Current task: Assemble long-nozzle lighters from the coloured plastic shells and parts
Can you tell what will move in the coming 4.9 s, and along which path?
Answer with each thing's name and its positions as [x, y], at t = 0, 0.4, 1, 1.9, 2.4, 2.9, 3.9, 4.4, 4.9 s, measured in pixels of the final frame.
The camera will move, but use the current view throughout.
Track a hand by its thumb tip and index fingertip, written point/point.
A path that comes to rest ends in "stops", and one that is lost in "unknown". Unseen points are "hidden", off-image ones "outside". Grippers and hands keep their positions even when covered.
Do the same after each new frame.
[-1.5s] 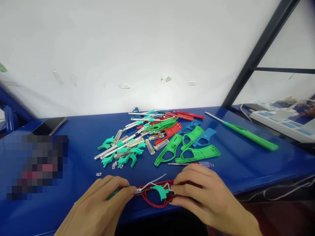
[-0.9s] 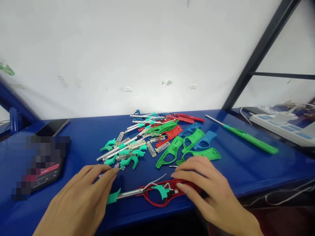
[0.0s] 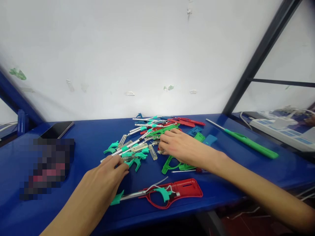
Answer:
small clear gas tank: [161, 151] [169, 155] [172, 160] [164, 176] [158, 185] [150, 189] [169, 171] [182, 168] [182, 168]
small metal lever clip: hidden hidden hidden [148, 187] [151, 187] [146, 190] [163, 173] [172, 167] [172, 167]
right hand: [165, 149]/[165, 151] [170, 160]/[167, 157] [173, 164]/[170, 160] [158, 183]/[159, 175] [158, 188]/[156, 183] [154, 183]/[151, 190] [168, 175]/[165, 170] [176, 172]/[174, 167] [176, 172]/[174, 167]

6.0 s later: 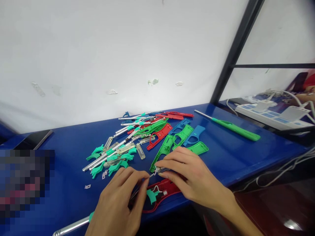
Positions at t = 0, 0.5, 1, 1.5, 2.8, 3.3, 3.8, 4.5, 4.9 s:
small clear gas tank: [162, 170] [162, 171] [162, 172] [162, 173] [162, 173] [161, 174] [160, 175] [158, 178] [158, 178]

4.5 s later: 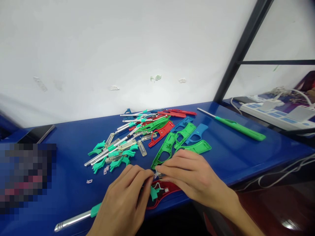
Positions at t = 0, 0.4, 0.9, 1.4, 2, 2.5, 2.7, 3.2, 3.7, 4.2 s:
small clear gas tank: [159, 175] [159, 176] [160, 174] [160, 175] [160, 176] [160, 175] [165, 172] [169, 178] [170, 182] [170, 182]
left hand: [148, 177]/[155, 178] [148, 177]/[156, 177] [146, 177]/[154, 177] [147, 179]/[156, 178] [147, 179]/[157, 177] [148, 180]/[158, 178] [139, 184]/[148, 173] [136, 196]/[144, 190] [138, 202]/[143, 190] [144, 201]/[157, 186]
right hand: [165, 175]/[156, 171] [163, 177]/[155, 172] [165, 174]/[157, 169] [165, 175]/[157, 171] [164, 176]/[155, 172] [164, 177]/[156, 171] [165, 176]/[158, 169] [167, 182]/[161, 178] [172, 185]/[162, 182] [179, 180]/[163, 184]

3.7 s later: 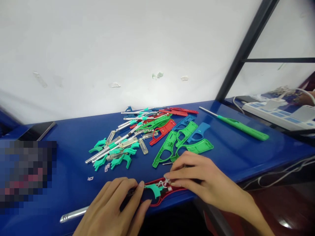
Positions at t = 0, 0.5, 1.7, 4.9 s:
red lighter body with metal nozzle and teal trigger: [153, 191] [160, 189] [159, 187] hidden
red plastic cover shell: [162, 131] [162, 131] [162, 131] [159, 193]
left hand: [140, 200]/[145, 188] [146, 198]/[159, 184] [152, 195]/[166, 185] unknown
right hand: [174, 183]/[164, 181] [181, 179]/[165, 182] [185, 178]/[167, 184] [160, 206]/[146, 178]

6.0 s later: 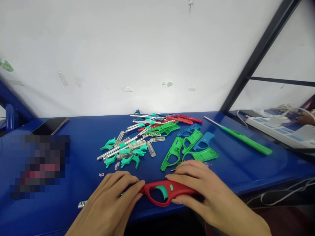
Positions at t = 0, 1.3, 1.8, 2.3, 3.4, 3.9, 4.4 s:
red lighter body with metal nozzle and teal trigger: [159, 193] [160, 192] [163, 187] [162, 185] [165, 201] [160, 198] [152, 189]
red plastic cover shell: [171, 190] [173, 192] [175, 191] [173, 188] [180, 202] [172, 202] [161, 190]
right hand: [174, 199]/[165, 180] [172, 200]/[171, 181] [173, 193]/[172, 191] [179, 187]/[175, 187] [182, 200]/[179, 192] [172, 201]/[167, 190] [173, 192]/[158, 180]

